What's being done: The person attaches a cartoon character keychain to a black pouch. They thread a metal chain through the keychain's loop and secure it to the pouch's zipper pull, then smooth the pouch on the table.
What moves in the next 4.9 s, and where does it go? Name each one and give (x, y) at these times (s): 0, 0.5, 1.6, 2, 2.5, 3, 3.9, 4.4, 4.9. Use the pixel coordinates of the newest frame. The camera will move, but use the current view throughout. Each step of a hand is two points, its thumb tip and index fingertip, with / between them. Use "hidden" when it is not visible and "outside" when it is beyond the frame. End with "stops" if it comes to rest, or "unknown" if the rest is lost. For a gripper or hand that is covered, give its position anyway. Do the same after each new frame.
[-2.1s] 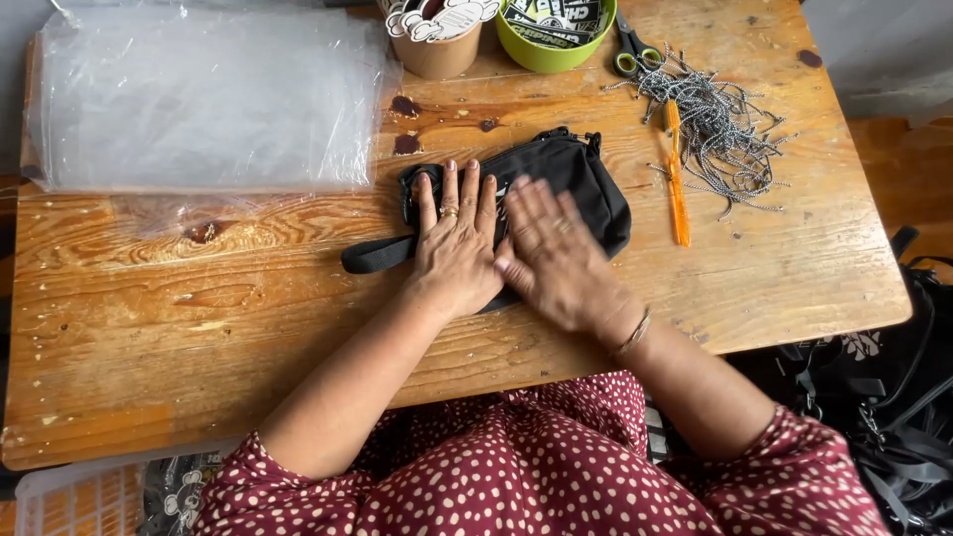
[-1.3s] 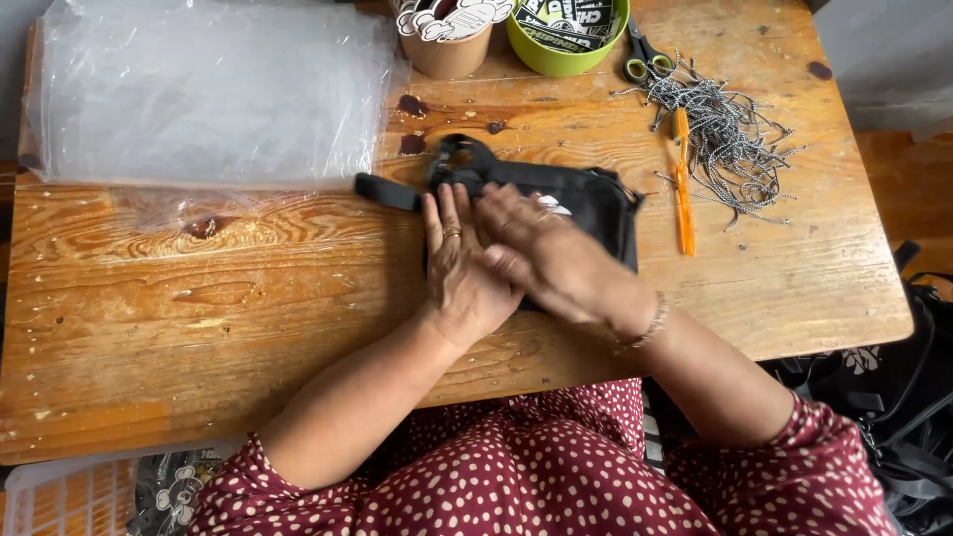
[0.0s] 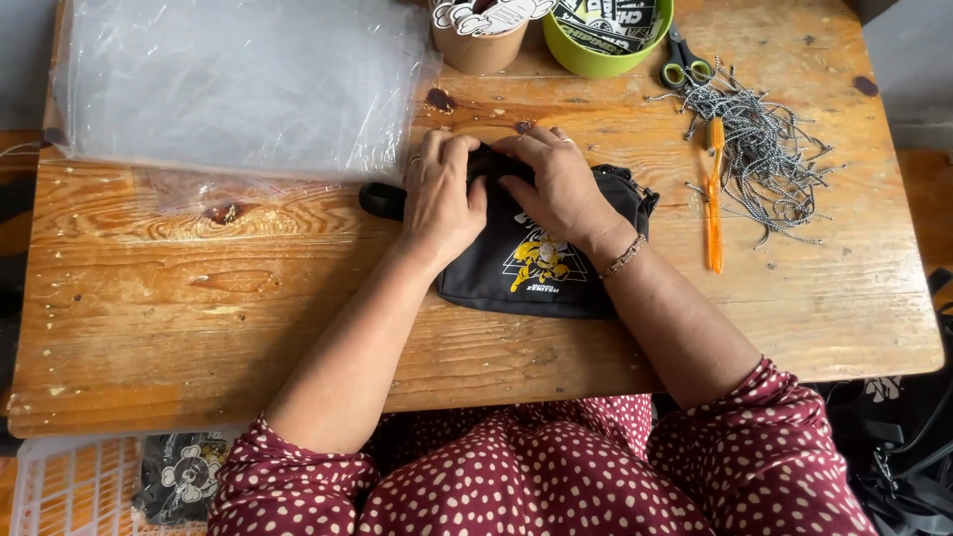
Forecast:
left hand: (481, 184)/(475, 148) (486, 179)/(484, 136) (488, 194)/(491, 186) (479, 183)/(464, 189) (499, 195)/(474, 195) (508, 201)/(492, 173) (568, 198)/(556, 180) (569, 197)/(561, 185) (564, 189)/(557, 181)
right hand: (502, 182)/(492, 146) (504, 177)/(504, 155) (493, 195)/(503, 204) (495, 185)/(498, 194) (512, 183)/(517, 181) (589, 194)/(597, 150) (607, 163)/(589, 154) (573, 171)/(568, 164) (570, 173)/(567, 168)

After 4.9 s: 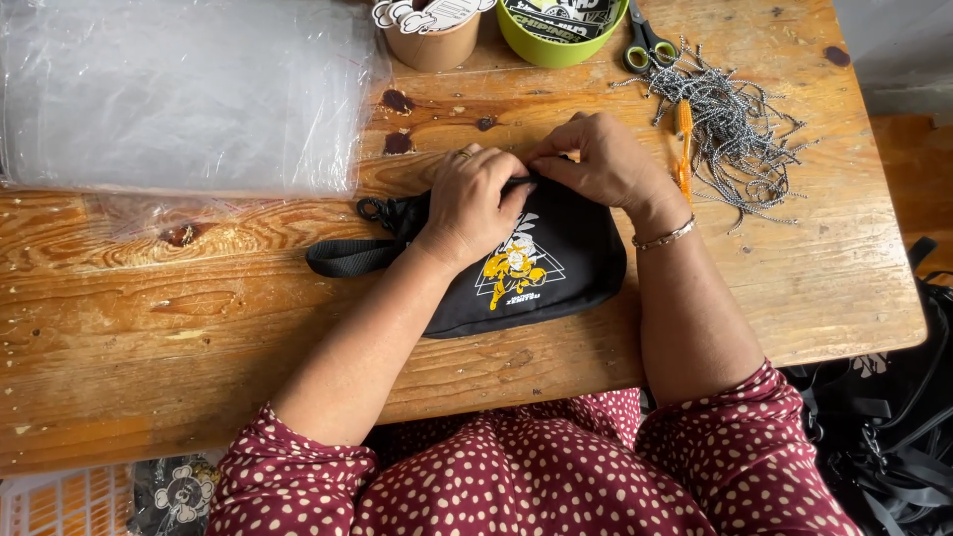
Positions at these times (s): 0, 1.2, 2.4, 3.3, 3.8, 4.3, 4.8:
black pouch with cartoon print: (514, 255) (516, 258) (513, 247) (508, 239) stops
left hand: (529, 187)/(521, 179) (524, 192)/(509, 167) (468, 177)/(463, 185) (505, 214)/(504, 160) (511, 204)/(498, 148) (501, 195)/(498, 138) (477, 232)/(464, 179)
right hand: (534, 170)/(531, 165) (527, 199)/(524, 182) (520, 180)/(527, 171) (464, 241)/(503, 163) (490, 228)/(522, 165) (494, 230)/(518, 162) (501, 213)/(538, 155)

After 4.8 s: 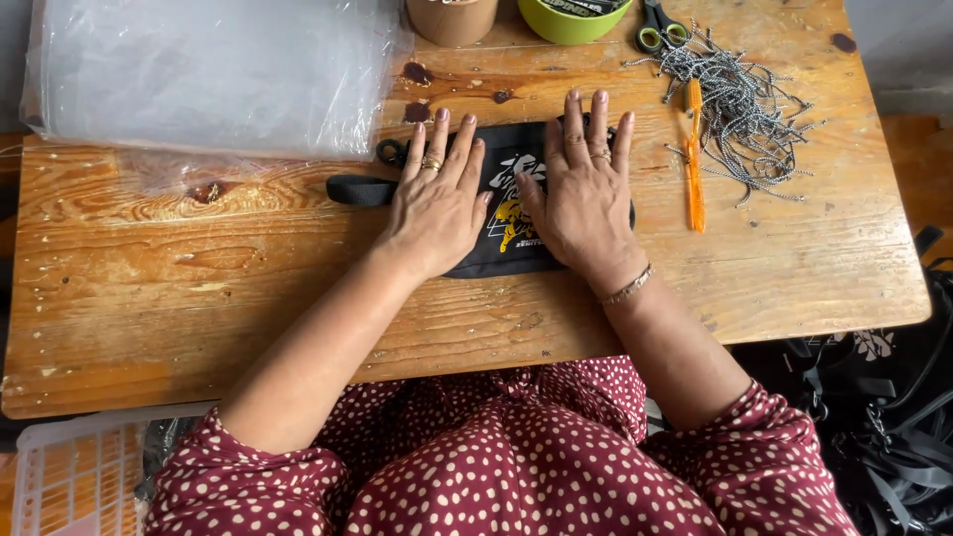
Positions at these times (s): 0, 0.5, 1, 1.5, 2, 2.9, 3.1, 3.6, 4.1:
black pouch with cartoon print: (518, 199) (521, 195) (515, 185) (516, 179) (515, 180) (525, 194) stops
left hand: (491, 194)/(479, 144) (507, 198)/(492, 144) (503, 187)/(491, 135) (505, 182)/(491, 133) (505, 188)/(496, 134) (517, 208)/(498, 154) (507, 213)/(496, 159) (514, 210)/(497, 160) (441, 54)/(446, 44)
right hand: (515, 173)/(551, 120) (532, 194)/(583, 130) (517, 197)/(559, 130) (521, 177)/(561, 118) (525, 183)/(563, 128) (549, 156)/(575, 123) (481, 208)/(487, 159) (501, 190)/(504, 154) (509, 5)/outside

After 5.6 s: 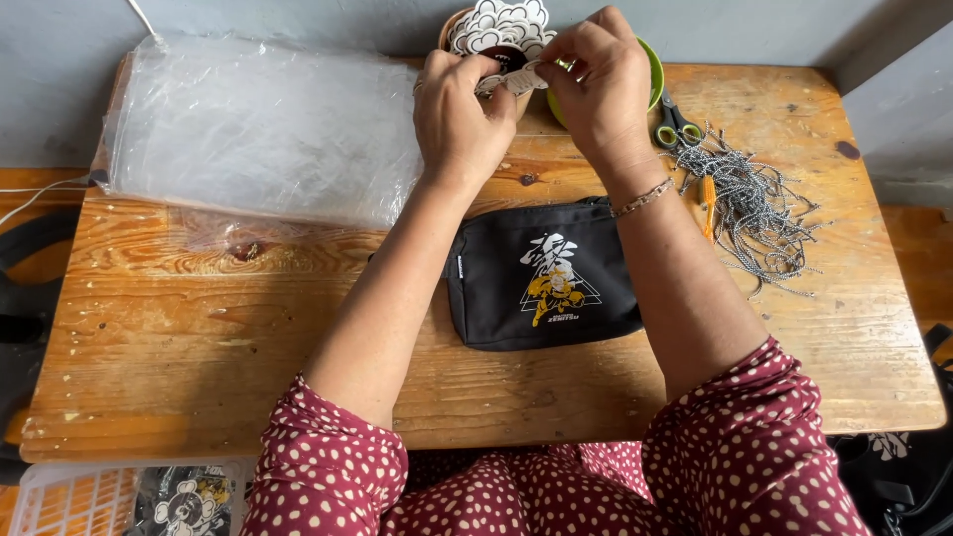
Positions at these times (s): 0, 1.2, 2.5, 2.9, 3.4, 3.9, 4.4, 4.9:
cartoon character keychain tag: (521, 77) (545, 176) (581, 209) (550, 220) (553, 218) (549, 163) (540, 154) (575, 140)
small stack of cartoon character tags: (503, 69) (500, 178) (500, 178) (505, 173) (501, 171) (508, 93) (503, 77) (508, 72)
left hand: (496, 94)/(496, 70) (541, 126)/(533, 138) (468, 172)/(453, 150) (485, 195)/(465, 159) (478, 203)/(468, 145) (472, 104)/(481, 87) (479, 107)/(466, 84) (478, 148)/(469, 100)
right hand: (538, 65)/(546, 57) (573, 194)/(571, 188) (611, 164)/(588, 152) (507, 185)/(535, 162) (506, 192)/(523, 158) (543, 103)/(534, 83) (542, 80)/(541, 69) (532, 87)/(545, 73)

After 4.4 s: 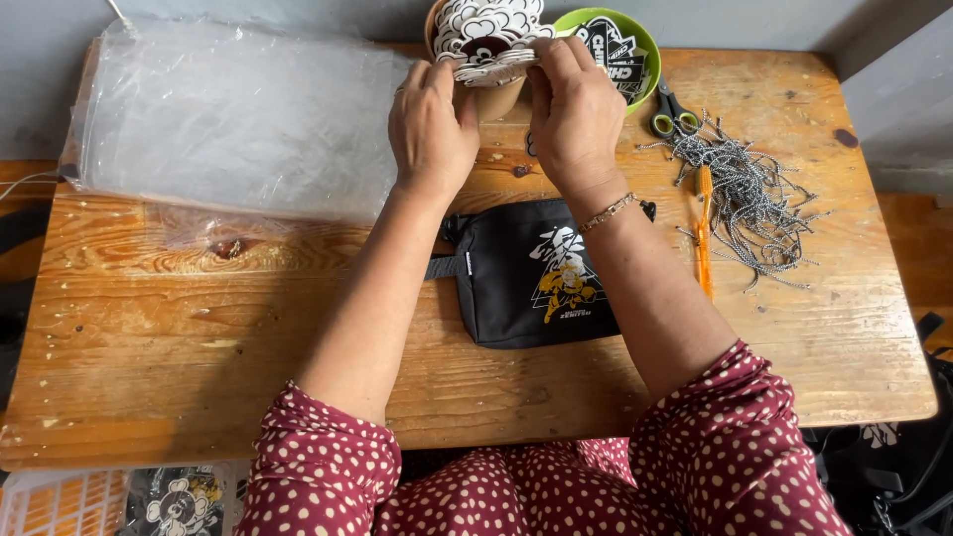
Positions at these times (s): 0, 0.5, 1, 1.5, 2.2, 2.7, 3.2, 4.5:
cartoon character keychain tag: (533, 144) (570, 129) (609, 112) (594, 98) (604, 98) (609, 124) (608, 99) (572, 198)
small stack of cartoon character tags: (493, 63) (499, 58) (483, 53) (473, 53) (482, 49) (485, 51) (483, 45) (492, 57)
left hand: (469, 94)/(455, 70) (468, 136)/(459, 86) (471, 132)/(471, 75) (489, 132)/(478, 78) (469, 129)/(448, 38) (489, 116)/(431, 34) (502, 92)/(418, 27) (539, 136)/(502, 178)
right hand: (535, 66)/(534, 53) (524, 73)/(538, 58) (535, 66)/(524, 54) (519, 54)/(506, 42) (522, 43)/(520, 43) (514, 86)/(530, 27) (494, 70)/(533, 37) (555, 115)/(568, 136)

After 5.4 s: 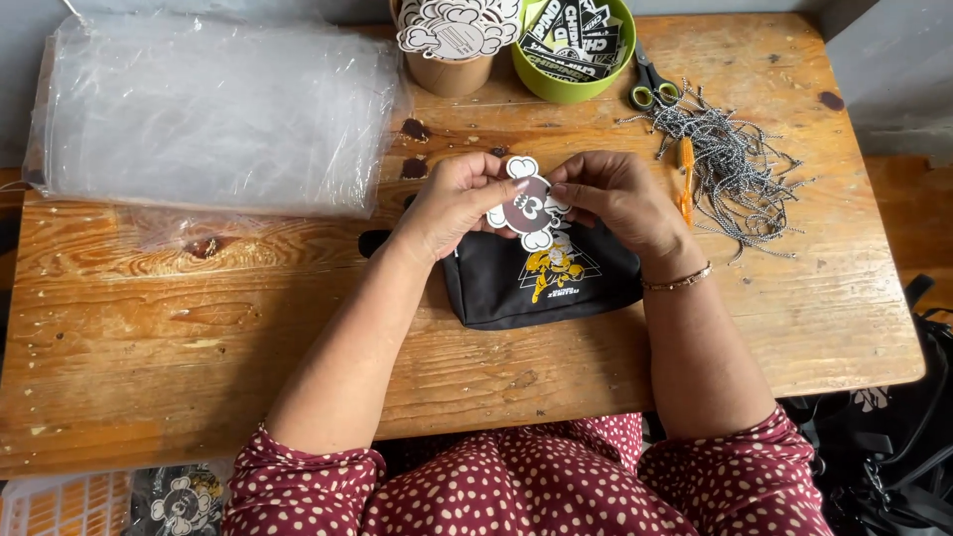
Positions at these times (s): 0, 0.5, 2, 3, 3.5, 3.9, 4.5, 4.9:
cartoon character keychain tag: (529, 204) (524, 224) (511, 231) (503, 220) (504, 217) (513, 213) (521, 204) (527, 212)
left hand: (528, 186)/(520, 181) (539, 211)/(533, 190) (518, 198)/(519, 186) (502, 197)/(509, 179) (504, 196)/(515, 179) (511, 201)/(524, 183) (515, 197)/(531, 181) (517, 198)/(530, 155)
right hand: (551, 192)/(553, 183) (539, 223)/(537, 222) (677, 203)/(675, 201) (535, 200)/(536, 190) (524, 195)/(529, 196) (528, 191)/(534, 192) (531, 190)/(534, 195) (526, 185)/(537, 169)

